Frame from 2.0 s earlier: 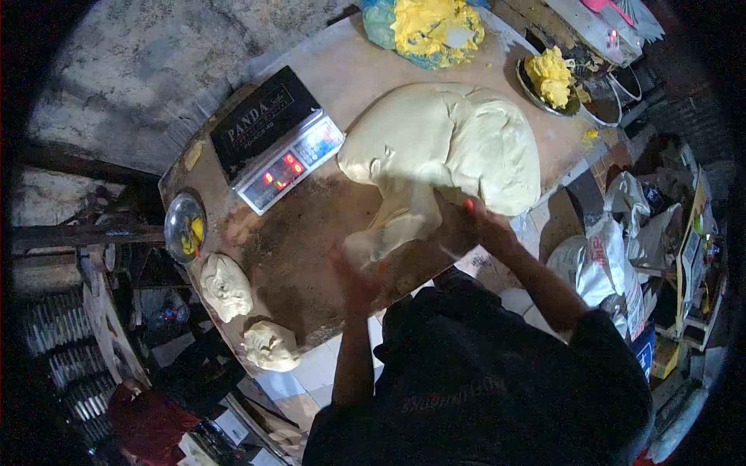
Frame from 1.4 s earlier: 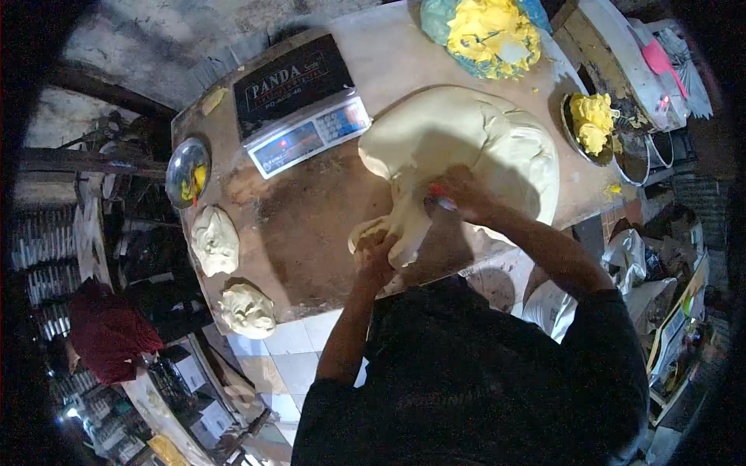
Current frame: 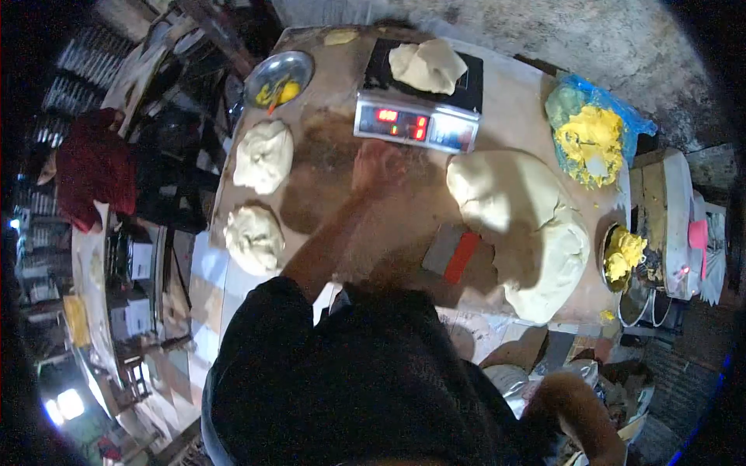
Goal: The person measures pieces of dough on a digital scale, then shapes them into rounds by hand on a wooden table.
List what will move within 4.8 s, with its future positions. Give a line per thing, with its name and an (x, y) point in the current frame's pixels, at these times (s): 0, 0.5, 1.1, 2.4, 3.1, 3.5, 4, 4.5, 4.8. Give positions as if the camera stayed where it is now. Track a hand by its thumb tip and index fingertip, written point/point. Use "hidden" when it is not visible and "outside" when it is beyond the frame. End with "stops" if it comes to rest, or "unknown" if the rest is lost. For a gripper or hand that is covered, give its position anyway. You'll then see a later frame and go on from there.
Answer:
dough scraper with red handle: (452, 253) (452, 253) (452, 253) (450, 179) (440, 230) stops
dough portion: (428, 65) (428, 65) (428, 65) (428, 65) (428, 65) (428, 65) (427, 57) (383, 161) (344, 159)
left hand: (402, 169)/(395, 150) (400, 238)/(395, 226) (390, 213)/(383, 202) (429, 184)/(425, 187) (407, 105)/(398, 79) (307, 105)/(303, 98) (393, 82)/(397, 60) (347, 72)/(355, 73) (346, 174)/(343, 148)
right hand: (568, 449)/(593, 428) outside outside (453, 191)/(463, 184) (447, 232)/(462, 230) (415, 137)/(416, 129) (419, 47)/(424, 36) (373, 138)/(375, 136) (353, 176)/(362, 160)

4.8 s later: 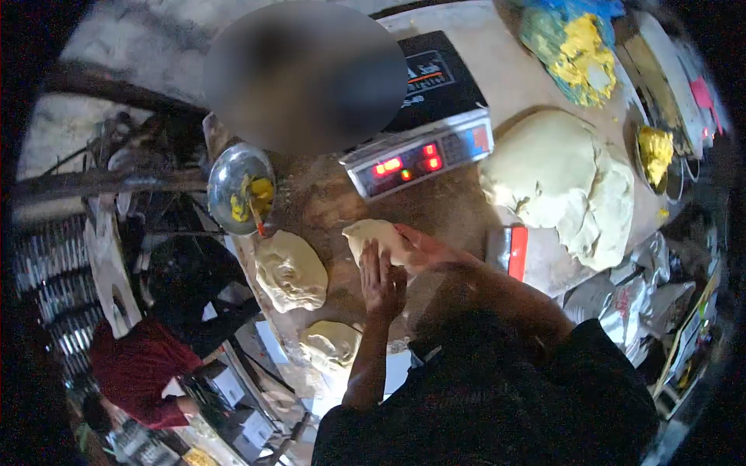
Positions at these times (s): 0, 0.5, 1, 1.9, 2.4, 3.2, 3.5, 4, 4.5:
dough scraper with red handle: (507, 252) (500, 245) (607, 272) (528, 217) (593, 276) (612, 286) (619, 261) (557, 237) (523, 190)
large mass of dough: (562, 184) (562, 184) (588, 192) (578, 190) stops
dough portion: hidden hidden hidden (490, 256) (483, 256) (409, 82) stops
left hand: (395, 266)/(376, 245) (495, 199)/(459, 162) (546, 207)/(538, 187) (512, 315)/(477, 281) (513, 269)/(500, 241) (437, 117)/(419, 76) (536, 222)/(527, 207) (517, 258)/(512, 249) (494, 172)/(494, 169)
right hand: (401, 261)/(395, 232) (512, 256)/(533, 241) (604, 284)/(619, 273) (534, 233)/(536, 211) (588, 294)/(596, 278) (616, 292)/(624, 283) (614, 269)/(628, 258) (561, 252)/(566, 237) (531, 212)/(534, 189)

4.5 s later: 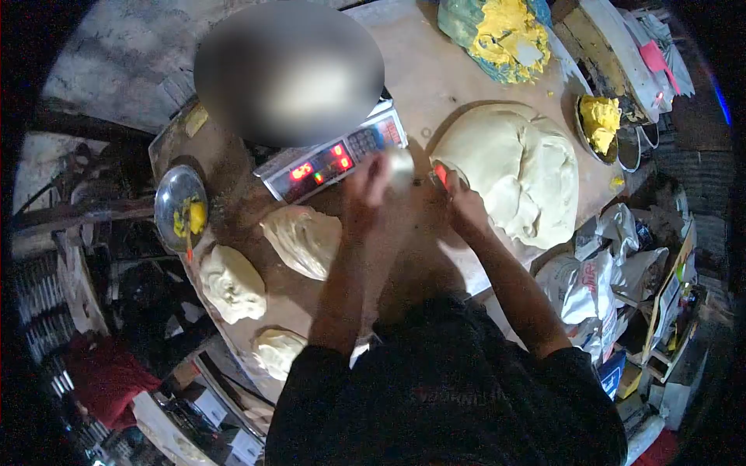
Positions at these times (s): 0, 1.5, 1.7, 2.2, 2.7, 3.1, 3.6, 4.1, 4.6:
dough scraper with red handle: (439, 176) (458, 204) (380, 165) (347, 195) (593, 285) (584, 346) (537, 279) (380, 152) (348, 202)
left hand: (383, 161)/(390, 159) (310, 137)/(297, 134) (299, 120)/(287, 114) (253, 167)/(250, 164) (522, 233)/(518, 205) (480, 242)/(464, 225) (425, 233)/(416, 223) (288, 118)/(280, 113) (242, 162)/(227, 145)
right hand: (452, 197)/(451, 174) (456, 209)/(471, 194) (380, 167)/(393, 141) (360, 194)/(358, 172) (583, 291)/(600, 284) (582, 342)/(593, 341) (540, 287)/(558, 269) (396, 139)/(392, 125) (352, 204)/(351, 176)

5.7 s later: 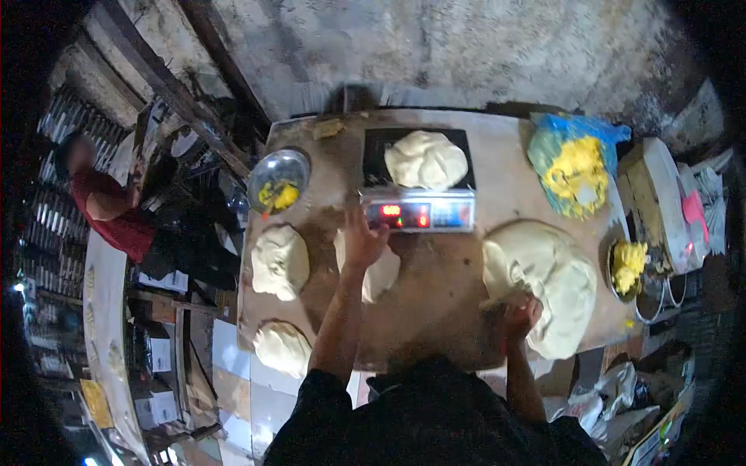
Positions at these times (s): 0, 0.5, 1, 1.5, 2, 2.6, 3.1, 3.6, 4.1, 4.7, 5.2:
dough scraper with red handle: (519, 324) (493, 326) (493, 326) (493, 326) (493, 326) (493, 326) (493, 326) hidden hidden hidden hidden
dough portion: (425, 160) (426, 155) (522, 215) (369, 344) (384, 329) (382, 331) (372, 342) stops
dough portion: (282, 347) (282, 347) (282, 347) (282, 347) (282, 347) (282, 347) (290, 355) (262, 349) (278, 340) stops
left hand: (390, 229)/(377, 201) (394, 176)/(382, 158) (446, 214)/(431, 188) (367, 397)/(337, 386) (354, 452)/(360, 449) (282, 380)/(291, 374) (288, 383)/(297, 374) (289, 328)/(283, 325) (305, 447)/(306, 447) (398, 458)/(406, 454) outside
right hand: (511, 294)/(518, 289) (404, 147)/(405, 132) (546, 211)/(532, 192) (367, 343)/(358, 321) (385, 325)/(383, 300) (391, 339)/(386, 318) (346, 343)/(341, 330) (252, 345)/(246, 329) (274, 340)/(259, 330) (250, 372)/(234, 350) (262, 356)/(247, 342)

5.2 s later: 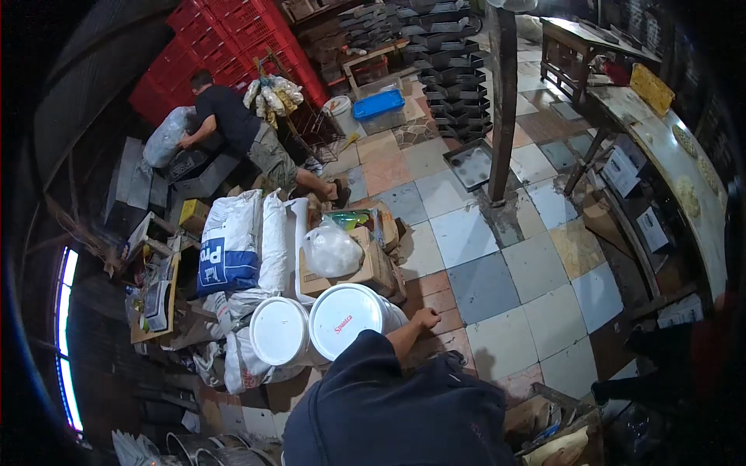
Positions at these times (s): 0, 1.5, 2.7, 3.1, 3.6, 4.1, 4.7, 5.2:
left hand: (440, 319)/(437, 318) (419, 311)/(411, 314) (406, 361)/(400, 361) (403, 363)/(399, 363) (401, 354)/(400, 354) (404, 343)/(405, 346) (401, 329)/(406, 334) (411, 326)/(412, 329)
right hand: (568, 446)/(584, 447) (563, 458)/outside (531, 462)/(559, 463) (528, 465)/outside (529, 461)/(552, 463) (544, 442)/(561, 444) (546, 423)/(562, 420) (536, 442)/(552, 440)

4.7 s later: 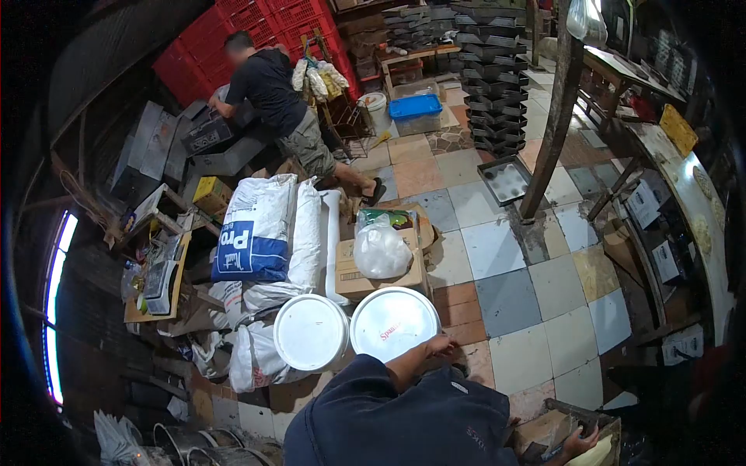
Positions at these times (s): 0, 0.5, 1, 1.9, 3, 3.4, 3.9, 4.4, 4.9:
left hand: (456, 338)/(458, 344) (463, 336)/(462, 339) (475, 358)/(472, 358) (508, 391)/(509, 388) outside outside outside outside outside
right hand: (583, 429)/(597, 426) (572, 448)/(586, 446) outside outside outside outside outside outside outside

